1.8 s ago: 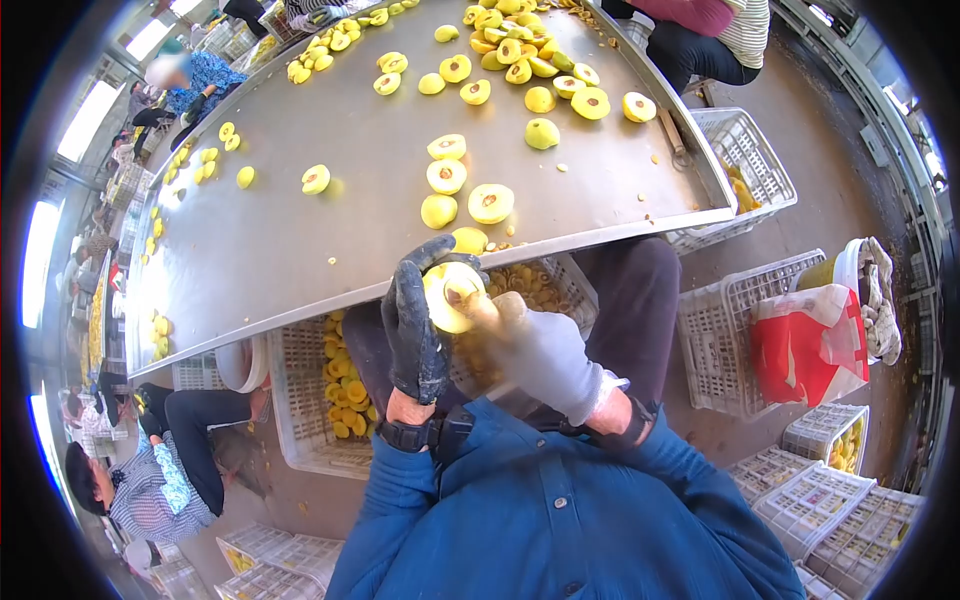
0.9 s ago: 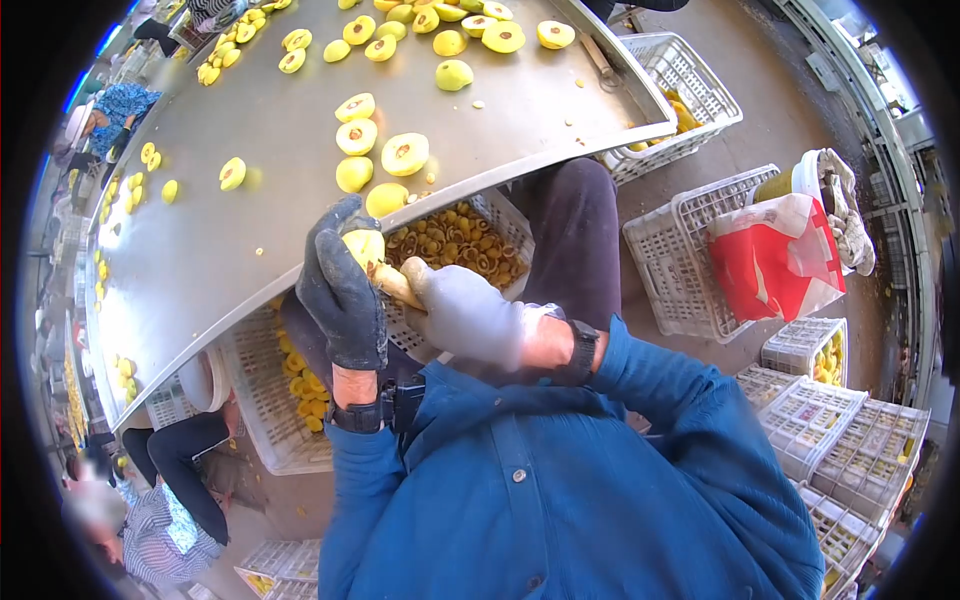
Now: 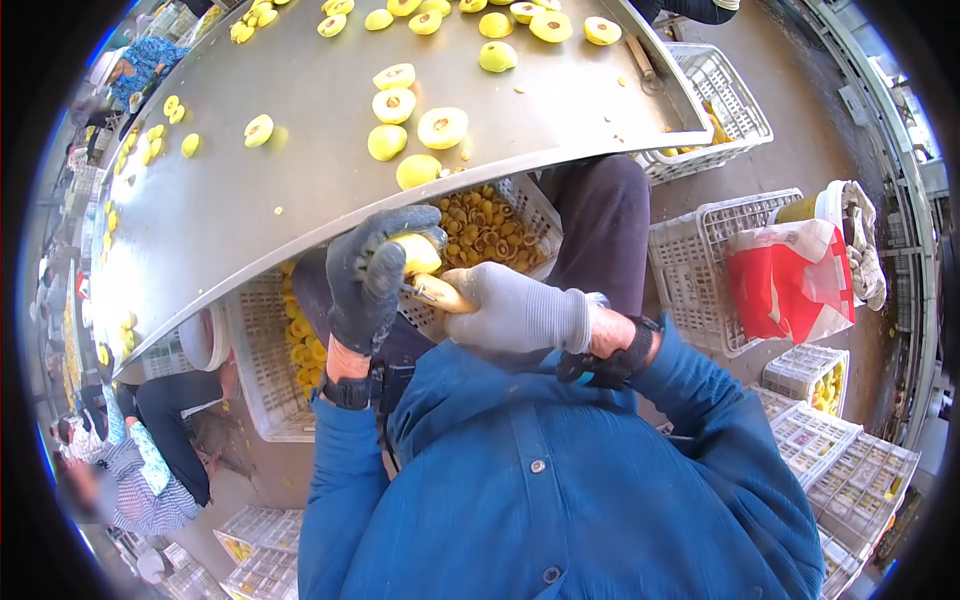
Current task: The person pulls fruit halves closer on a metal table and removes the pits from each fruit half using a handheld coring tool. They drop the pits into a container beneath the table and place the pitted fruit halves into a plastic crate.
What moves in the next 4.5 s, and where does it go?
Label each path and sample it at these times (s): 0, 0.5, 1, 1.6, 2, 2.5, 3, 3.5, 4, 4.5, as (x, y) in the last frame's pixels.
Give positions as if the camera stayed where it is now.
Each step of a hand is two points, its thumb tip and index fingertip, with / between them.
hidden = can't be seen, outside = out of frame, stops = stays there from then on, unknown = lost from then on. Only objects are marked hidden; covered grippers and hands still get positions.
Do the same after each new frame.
wooden-handled coring tool: (439, 292) (421, 271) (458, 261) (493, 253) (407, 230) (419, 242) (428, 271) (418, 280) (411, 288) (473, 255)
yellow peach half: (414, 255) (390, 235) (268, 305) hidden hidden hidden hidden hidden hidden hidden
yellow peach half: (387, 141) (387, 141) (387, 141) (372, 137) (365, 217) (374, 218) (399, 237) (390, 240) (387, 240) (249, 292)
left hand: (395, 246)/(425, 216) (321, 233)/(380, 194) (239, 312)/(250, 289) (380, 130)/(374, 125) (318, 214)/(365, 196) (347, 195)/(375, 185) (374, 213)/(405, 194) (354, 213)/(410, 213) (327, 219)/(386, 207) (249, 279)/(231, 278)
right hand: (440, 328)/(442, 325) (435, 291)/(441, 271) (488, 252)/(498, 236) (487, 269)/(498, 252) (409, 261)/(420, 233) (426, 278)/(433, 255) (423, 299)/(414, 300) (413, 308)/(416, 315) (409, 321)/(401, 323) (474, 276)/(486, 264)

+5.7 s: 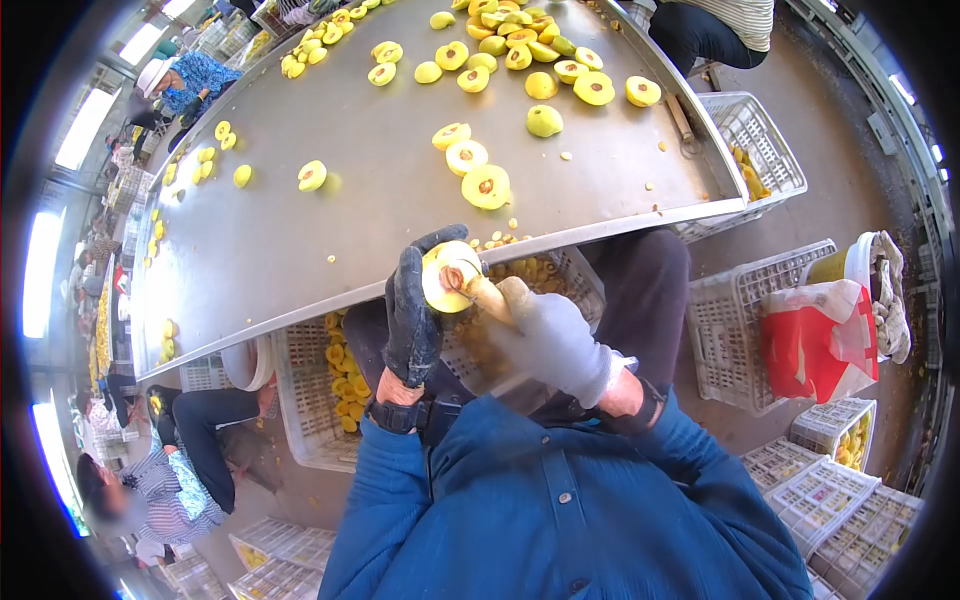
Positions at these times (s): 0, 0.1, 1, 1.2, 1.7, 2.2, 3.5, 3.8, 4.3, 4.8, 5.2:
wooden-handled coring tool: (487, 297) (488, 301) (507, 315) (505, 326) (488, 318) (516, 324) (503, 225) (480, 305) stops
yellow peach half: (450, 276) (453, 280) (489, 292) (491, 284) (463, 280) (297, 345) hidden hidden hidden hidden hidden
yellow peach half: (486, 186) (486, 186) (486, 186) (486, 186) (486, 186) (486, 186) (479, 276) (438, 279) (443, 281) (452, 274) (449, 269)
left hand: (439, 257)/(454, 235) (431, 260)/(457, 243) (480, 271)/(491, 261) (457, 265)/(496, 250) (405, 262)/(461, 248) (325, 334)/(310, 324) (458, 263)/(473, 249) (383, 269)/(418, 238) (401, 283)/(419, 247) (413, 268)/(429, 237) (418, 257)/(434, 231)
right hand: (492, 321)/(492, 296) (493, 326)/(488, 295) (511, 343)/(513, 325) (497, 352)/(490, 347) (487, 341)/(499, 327) (512, 337)/(524, 329) (500, 254)/(509, 229) (481, 324)/(490, 304) (468, 346)/(484, 324) (474, 337)/(488, 323) (478, 334)/(489, 318)

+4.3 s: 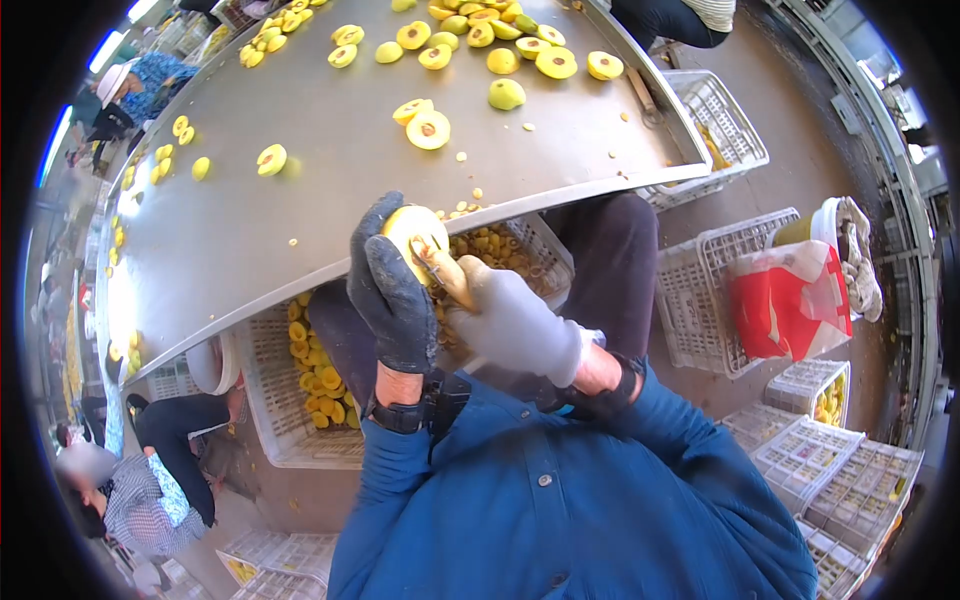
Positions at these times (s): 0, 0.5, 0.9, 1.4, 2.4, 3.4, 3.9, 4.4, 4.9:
wooden-handled coring tool: (447, 271) (450, 269) (447, 266) (469, 276) (468, 288) (483, 287) (472, 281) (470, 271) (488, 287)
yellow peach half: (415, 240) (428, 233) (424, 230) (440, 234) (452, 248) (469, 245) (438, 242) (426, 242) (358, 288)
left hand: (374, 239)/(390, 206) (385, 224)/(400, 196) (390, 215)/(404, 191) (391, 225)/(410, 192) (403, 216)/(440, 208) (408, 211)/(468, 207) (356, 235)/(424, 201) (373, 236)/(417, 211) (315, 292)/(347, 257)
right hand: (444, 309)/(459, 287) (450, 299)/(462, 286) (453, 296)/(463, 281) (466, 313)/(456, 310) (471, 326)/(467, 312) (487, 310)/(495, 303) (483, 305)/(491, 283) (485, 289)/(487, 271) (493, 307)/(499, 284)

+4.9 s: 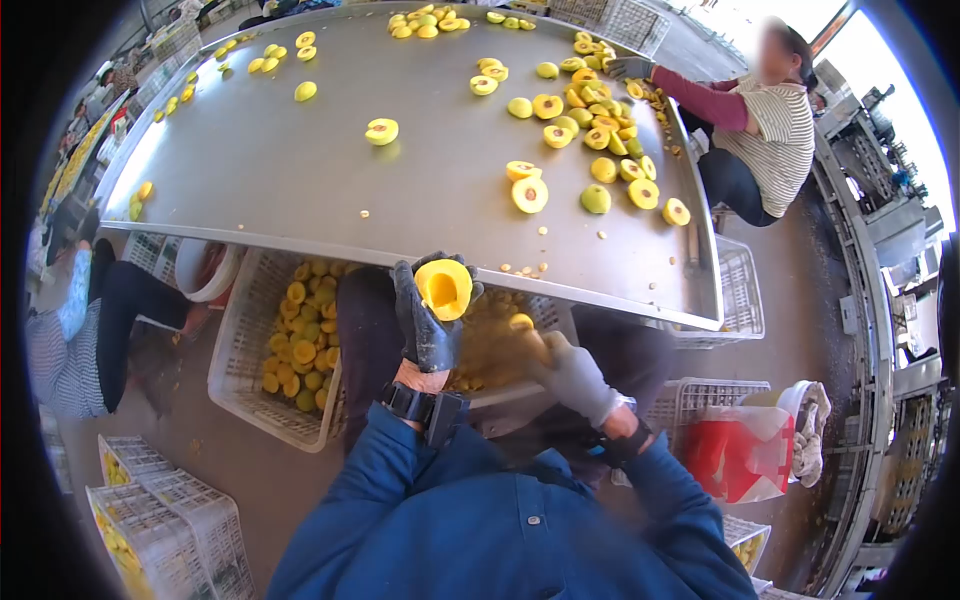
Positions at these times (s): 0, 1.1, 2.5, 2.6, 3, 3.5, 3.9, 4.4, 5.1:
wooden-handled coring tool: (533, 343) (566, 348) (594, 325) (606, 295) (585, 241) (544, 285) (540, 295) (541, 304) (524, 337)
yellow peach half: (442, 288) (298, 387) hidden hidden hidden hidden hidden hidden hidden
yellow peach half: (530, 193) (530, 193) (541, 194) (542, 200) (548, 249) (537, 256) (537, 262) (541, 269) (526, 286)
left hand: (401, 269)/(443, 258) (282, 380)/(291, 367) (542, 201)/(538, 172) (544, 205)/(539, 180) (552, 244)/(553, 222) (517, 238)/(530, 214) (523, 243)/(531, 221) (528, 236)/(548, 233) (484, 245)/(536, 249)
right hand: (531, 361)/(541, 345) (565, 344)/(576, 360) (585, 335)/(581, 327) (596, 308)/(594, 300) (576, 255)/(579, 241) (542, 314)/(549, 283) (537, 329)/(554, 311) (539, 331)/(551, 320) (521, 357)/(527, 342)

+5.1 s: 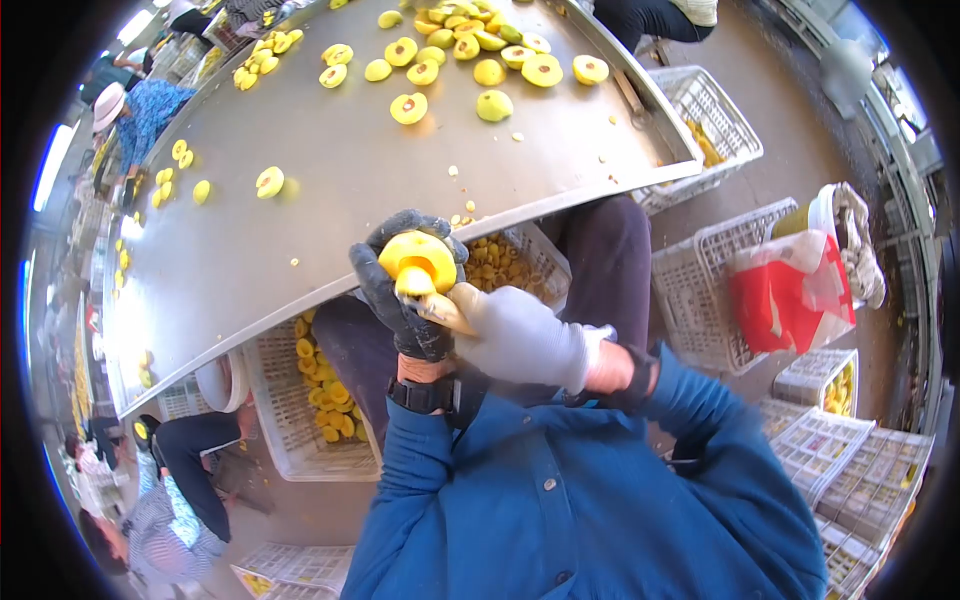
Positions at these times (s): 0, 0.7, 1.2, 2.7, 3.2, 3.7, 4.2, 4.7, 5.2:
wooden-handled coring tool: (446, 312) (504, 317) hidden (428, 291) (449, 300) (448, 323) (451, 324) (513, 308) (510, 312)
yellow peach half: (417, 261) (311, 396) hidden hidden hidden hidden hidden hidden hidden
yellow peach half: (408, 108) (408, 108) (408, 108) (399, 278) (417, 281) (419, 290) (421, 277) (316, 348) hidden
left hand: (346, 255)/(402, 221) (330, 411)/(328, 412) (328, 189)/(311, 169) (341, 264)/(391, 242) (374, 258)/(417, 250) (370, 267)/(422, 262) (356, 256)/(420, 245) (333, 376)/(324, 364) (262, 201)/(245, 196)
right hand: (452, 334)/(453, 314) (498, 330)/(504, 314) (486, 338)/(489, 324) (448, 308)/(450, 293) (464, 325)/(467, 306) (446, 354)/(454, 332) (457, 344)/(458, 327) (518, 322)/(528, 309) (509, 322)/(516, 312)

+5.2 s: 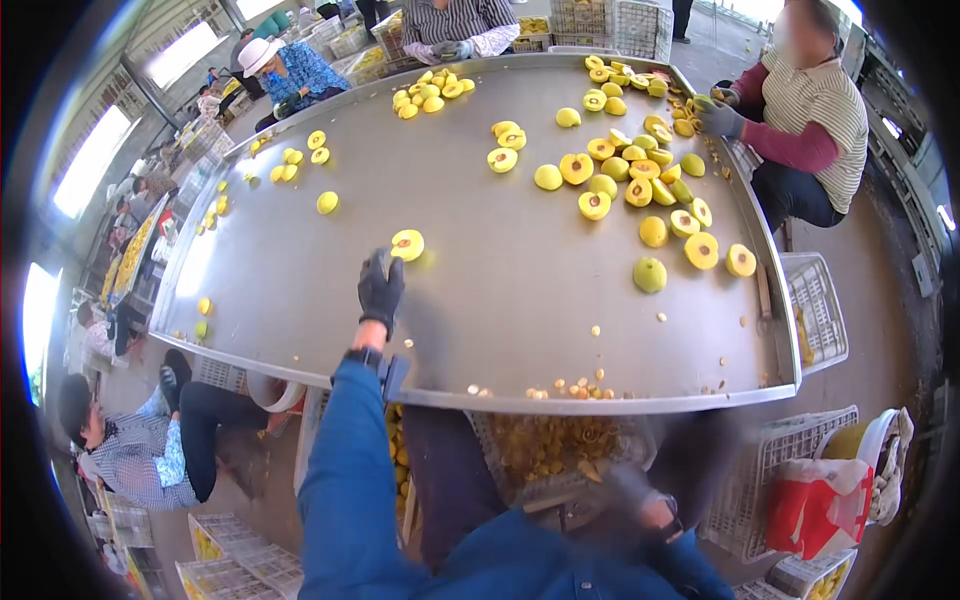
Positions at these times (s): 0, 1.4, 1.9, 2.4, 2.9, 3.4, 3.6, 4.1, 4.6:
wooden-handled coring tool: (591, 472) (596, 463) (590, 464) (586, 499) (561, 486) (587, 468) (583, 470) (571, 467) hidden
yellow peach half: (406, 244) (597, 462) (599, 461) (618, 507) (529, 439) (350, 433) hidden hidden hidden
yellow peach half: (594, 204) (594, 204) (594, 204) (594, 204) (594, 204) (594, 204) (594, 204) (594, 204) (543, 310)
left hand: (398, 268)/(381, 251) (544, 454)/(578, 408) (556, 443)/(583, 405) (569, 487)/(607, 445) (473, 414)/(526, 392) (336, 433)/(344, 412) (340, 406)/(325, 388) (603, 242)/(604, 207) (558, 280)/(567, 259)
right hand: (587, 482)/(596, 474) (592, 487)/(597, 449) (580, 497)/(587, 469) (583, 516)/(583, 500) (558, 498)/(569, 488) (587, 480)/(583, 463) (579, 481)/(574, 464) (569, 478)/(574, 471) (568, 478)/(561, 464)

